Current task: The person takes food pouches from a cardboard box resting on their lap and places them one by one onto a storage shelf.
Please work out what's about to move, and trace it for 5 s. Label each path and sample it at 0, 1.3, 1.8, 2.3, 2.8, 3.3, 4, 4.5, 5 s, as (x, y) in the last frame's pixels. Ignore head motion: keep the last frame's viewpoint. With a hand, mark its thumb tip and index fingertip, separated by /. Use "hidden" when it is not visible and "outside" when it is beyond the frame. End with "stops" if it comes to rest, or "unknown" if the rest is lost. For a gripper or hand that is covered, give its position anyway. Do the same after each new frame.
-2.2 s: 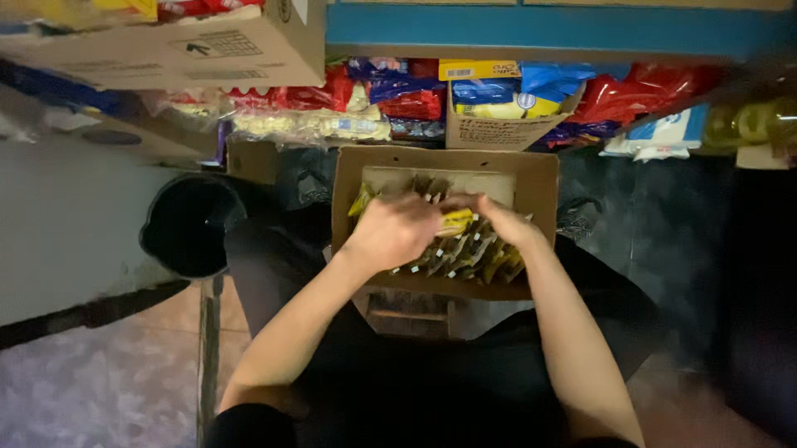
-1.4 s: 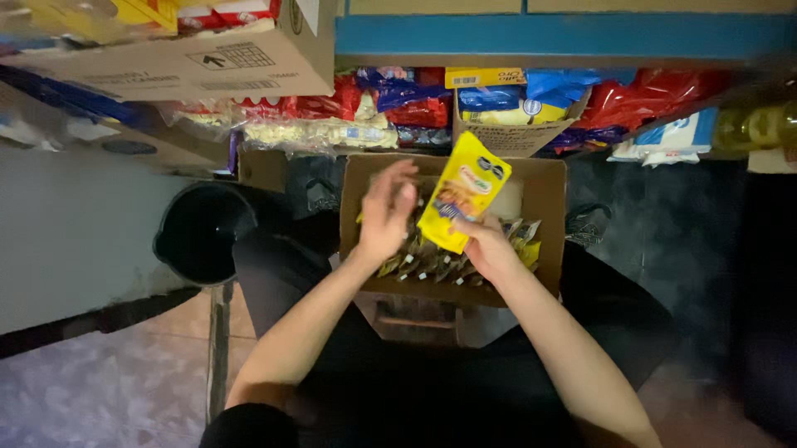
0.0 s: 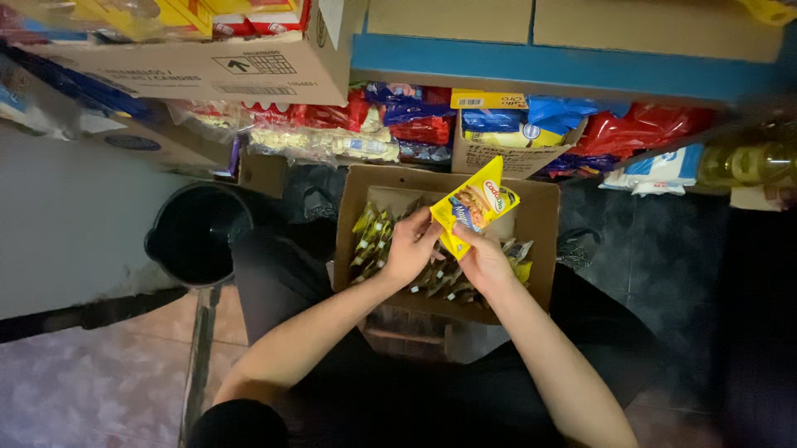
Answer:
yellow mayonnaise pouch: (473, 207) (455, 208) (469, 181) (688, 35) outside outside outside outside outside
left hand: (439, 219)/(448, 211) (458, 257)/(456, 231) (478, 235)/(464, 206) (662, 115)/(648, 75) (762, 45)/outside (754, 49)/(734, 3) (767, 38)/outside (772, 44)/outside (698, 65)/(686, 12)
right hand: (454, 221)/(459, 206) (454, 262)/(455, 210) (502, 179)/(508, 167) (502, 176)/(503, 171) (499, 171)/(501, 170) (493, 177)/(497, 176) (488, 181)/(493, 174) (492, 180)/(495, 175) (508, 178)/(511, 169)

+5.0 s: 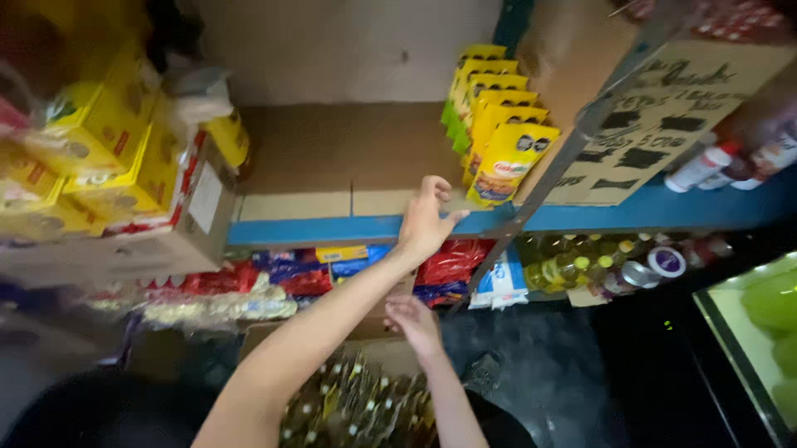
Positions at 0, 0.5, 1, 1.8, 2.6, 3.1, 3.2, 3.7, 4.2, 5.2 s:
yellow mayonnaise pouch: hidden hidden hidden (291, 386) (280, 358) (318, 361) (325, 366) (332, 379) (394, 345) (380, 352)
left hand: (462, 214)/(444, 189) (327, 346)/(323, 335) (296, 343)/(297, 339) (278, 377)/(276, 382) (270, 359)/(267, 366) (300, 347)/(303, 343) (303, 342)/(309, 339) (311, 321)/(311, 315) (368, 363)/(363, 342) (366, 376)/(350, 356)
right hand: (386, 308)/(389, 301) (401, 306)/(404, 297) (386, 309)/(388, 302) (376, 313)/(378, 306) (364, 317)/(366, 311) (329, 394)/(331, 349) (330, 406)/(328, 370) (326, 412)/(326, 391) (386, 345)/(386, 347) (366, 360)/(373, 356)

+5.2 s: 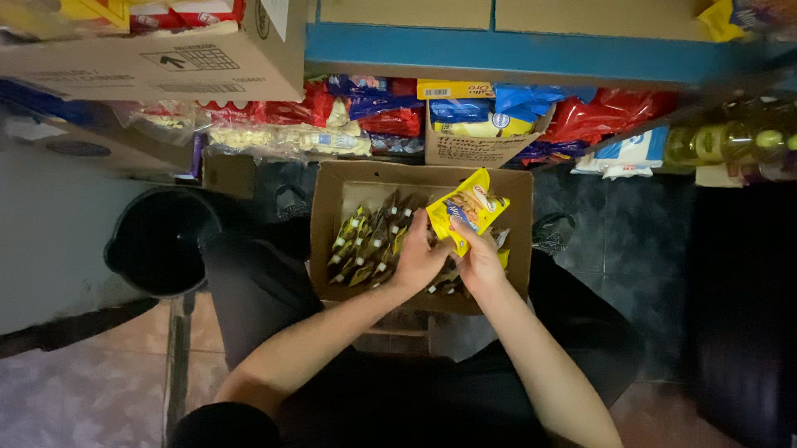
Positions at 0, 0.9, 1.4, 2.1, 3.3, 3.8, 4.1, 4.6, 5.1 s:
yellow mayonnaise pouch: (467, 210) (470, 209) (473, 206) (447, 201) outside outside outside outside outside
left hand: (450, 233)/(430, 208) (440, 226)/(428, 208) (450, 246)/(447, 216) (450, 251)/(444, 228) (667, 72)/(671, 18) (709, 57)/outside (704, 59)/(702, 7) (698, 56)/(719, 0) (699, 58)/(712, 2)
right hand: (453, 218)/(457, 213) (444, 218)/(456, 208) (437, 235)/(459, 209) (439, 254)/(442, 209) (455, 228)/(463, 189) (455, 227)/(461, 189) stops

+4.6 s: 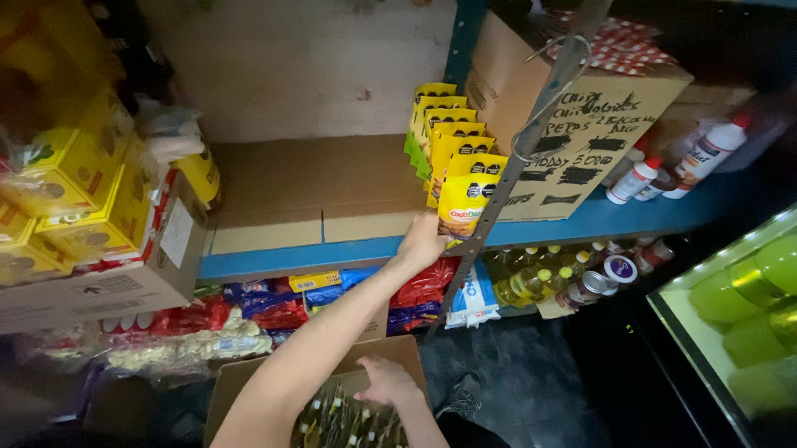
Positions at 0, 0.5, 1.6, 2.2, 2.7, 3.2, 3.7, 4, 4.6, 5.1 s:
yellow mayonnaise pouch: (466, 205) (468, 205) (469, 205) (472, 205) (466, 240) stops
left hand: (455, 239)/(452, 214) (458, 240)/(451, 215) (458, 236)/(452, 218) (461, 238)/(453, 222) (436, 246)/(436, 234) (333, 362)/(336, 352) (313, 408)/(313, 400) (320, 414)/(319, 400) outside outside
right hand: (354, 397)/(357, 363) (355, 400)/(357, 365) (349, 400)/(354, 365) (346, 401)/(347, 360) (351, 402)/(355, 365) (376, 383)/(371, 348) (389, 345)/(392, 342) (408, 334)/(405, 333) (412, 329)/(411, 321) (419, 330)/(420, 328)

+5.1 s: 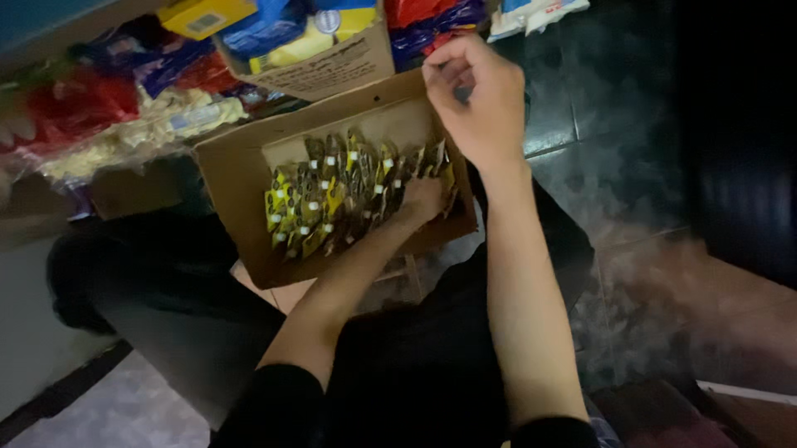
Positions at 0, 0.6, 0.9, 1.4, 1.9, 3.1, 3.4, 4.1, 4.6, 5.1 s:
yellow mayonnaise pouch: hidden (448, 188) (452, 175) (382, 189) (284, 208) (331, 139) stops
left hand: (435, 195)/(434, 202) (445, 208)/(441, 196) (441, 195)/(439, 208) (355, 208)/(356, 200) (239, 170)/(246, 170) (313, 164)/(324, 150) (322, 169)/(322, 144) (300, 170)/(307, 158) (314, 167)/(313, 150) (324, 195)/(324, 161)
right hand: (429, 67)/(430, 64) (422, 73)/(423, 67) (417, 77)/(421, 72) (353, 108)/(326, 133) (298, 209)/(291, 199) (332, 139)/(325, 136) (329, 143)/(327, 138) (322, 158)/(324, 133) (314, 162)/(322, 131) (312, 171)/(322, 132)

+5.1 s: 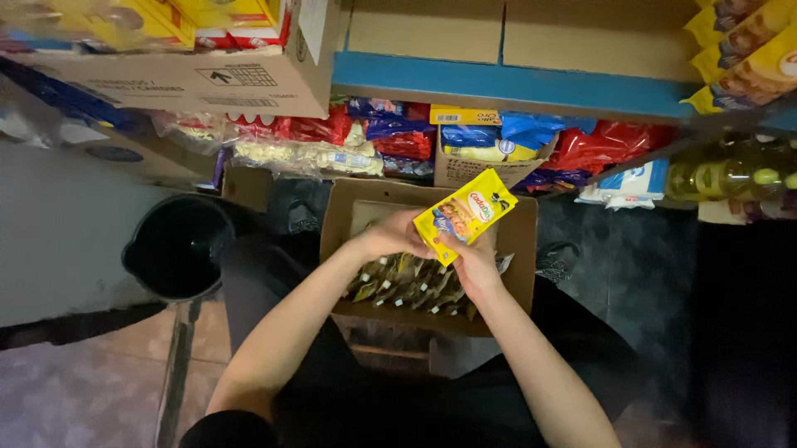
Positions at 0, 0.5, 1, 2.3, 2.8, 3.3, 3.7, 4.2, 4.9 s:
yellow mayonnaise pouch: (464, 215) (444, 213) (466, 200) outside outside outside outside outside outside
left hand: (440, 251)/(447, 228) (441, 262)/(445, 231) (469, 246)/(456, 214) outside outside outside outside outside outside
right hand: (442, 230)/(457, 209) (437, 261)/(442, 212) (504, 198)/(504, 176) (481, 199)/(473, 179) unknown

